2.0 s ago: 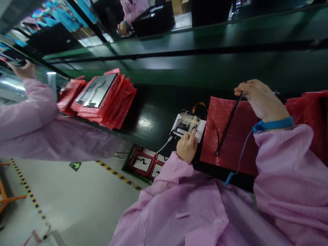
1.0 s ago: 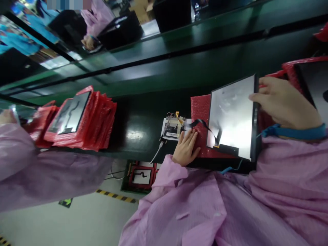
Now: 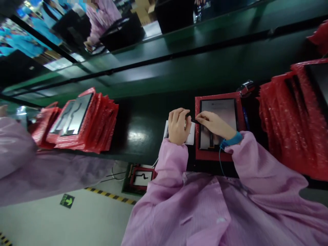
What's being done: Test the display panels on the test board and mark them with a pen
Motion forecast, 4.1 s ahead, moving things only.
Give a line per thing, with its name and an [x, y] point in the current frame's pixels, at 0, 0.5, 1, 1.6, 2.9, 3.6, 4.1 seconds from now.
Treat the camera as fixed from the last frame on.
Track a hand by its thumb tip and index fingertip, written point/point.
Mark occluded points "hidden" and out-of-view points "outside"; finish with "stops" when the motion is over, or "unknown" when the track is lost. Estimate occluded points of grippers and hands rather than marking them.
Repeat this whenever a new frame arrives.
left hand: [189, 118]/[191, 114] [189, 119]/[191, 124] [190, 119]/[192, 124] [155, 129]/[155, 122] [165, 147]/[167, 150] [165, 147]/[165, 149] [157, 147]/[154, 146]
right hand: [196, 118]/[196, 122] [194, 124]/[192, 125] [194, 124]/[194, 126] [219, 105]/[216, 101] [166, 146]/[163, 142] [164, 151]/[160, 143] [213, 149]/[207, 142]

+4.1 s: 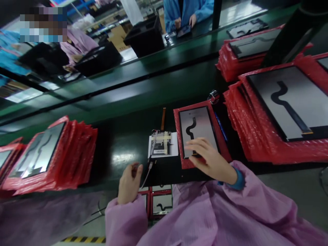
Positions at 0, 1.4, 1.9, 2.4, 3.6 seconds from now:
left hand: [142, 165]/[139, 164] [216, 153]/[214, 147] [222, 160]/[215, 152] [216, 159]/[214, 149] [194, 114]/[196, 112]
right hand: [191, 156]/[185, 150] [228, 132]/[231, 120] [226, 135]/[228, 124] [196, 129]/[201, 110] [202, 115]/[201, 111]

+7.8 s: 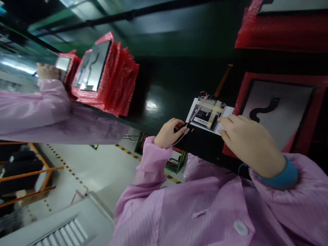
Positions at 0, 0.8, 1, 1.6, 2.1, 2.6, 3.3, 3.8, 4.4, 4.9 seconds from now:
white charger with USB cable: [180, 138] [180, 140] hidden hidden hidden [186, 133] [188, 133] [186, 132] [180, 131] [196, 137]
left hand: [185, 127]/[184, 126] [189, 128]/[186, 130] [189, 129]/[187, 131] [186, 131]/[186, 139] [186, 131]/[187, 140] [186, 130]/[188, 138] [188, 130]/[187, 138] [184, 130]/[186, 138] [178, 130]/[184, 135] [197, 135]/[194, 142]
right hand: [225, 127]/[222, 124] [192, 122]/[188, 119] [191, 122]/[190, 124] [188, 131]/[182, 127] [186, 135]/[183, 128] [187, 135]/[185, 126] [188, 127]/[193, 127] [193, 118]/[199, 119] [211, 97]/[210, 90] [209, 96]/[212, 98]

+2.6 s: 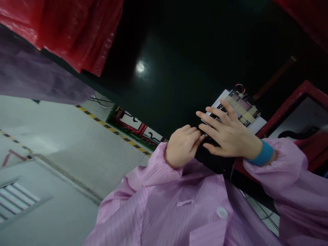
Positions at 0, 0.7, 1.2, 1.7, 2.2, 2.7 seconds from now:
taped test board on white card: [238, 113] [237, 111] [229, 116] [229, 119] [225, 116] [227, 118]
white charger with USB cable: [202, 138] [204, 139] [203, 138] [194, 134] [213, 147] [181, 151]
gray ribbon cable with small connector board: [207, 111] [207, 111] [207, 111] [207, 111] [207, 111] [199, 99]
left hand: [205, 135]/[199, 143] [207, 137]/[199, 143] [204, 136]/[198, 144] [196, 136]/[198, 141] [217, 146]/[207, 150] [180, 156]/[186, 152]
right hand: [202, 141]/[199, 126] [209, 131]/[210, 131] [222, 124]/[225, 125] [254, 101]/[255, 88] [247, 95]/[245, 98] [229, 84]/[229, 89]

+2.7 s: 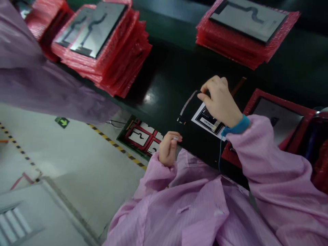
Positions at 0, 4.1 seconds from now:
white charger with USB cable: [176, 139] [204, 104]
left hand: [174, 139]/[180, 142] [188, 176]/[182, 170]

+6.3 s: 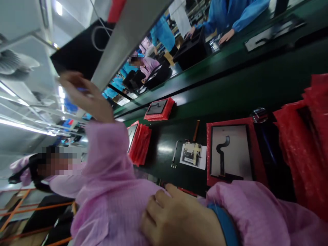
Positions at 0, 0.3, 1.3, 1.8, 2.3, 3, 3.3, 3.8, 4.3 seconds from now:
gray ribbon cable with small connector board: [175, 153] [175, 153] [114, 172] hidden hidden hidden hidden hidden hidden
left hand: [89, 84]/[87, 77] [175, 152]/[172, 150] [128, 162]/[131, 164] unknown
right hand: [141, 224]/[150, 218] [154, 242]/[159, 233] [177, 199]/[171, 192] [173, 190]/[171, 184] [173, 190]/[171, 184] [272, 217]/[285, 214] outside unknown

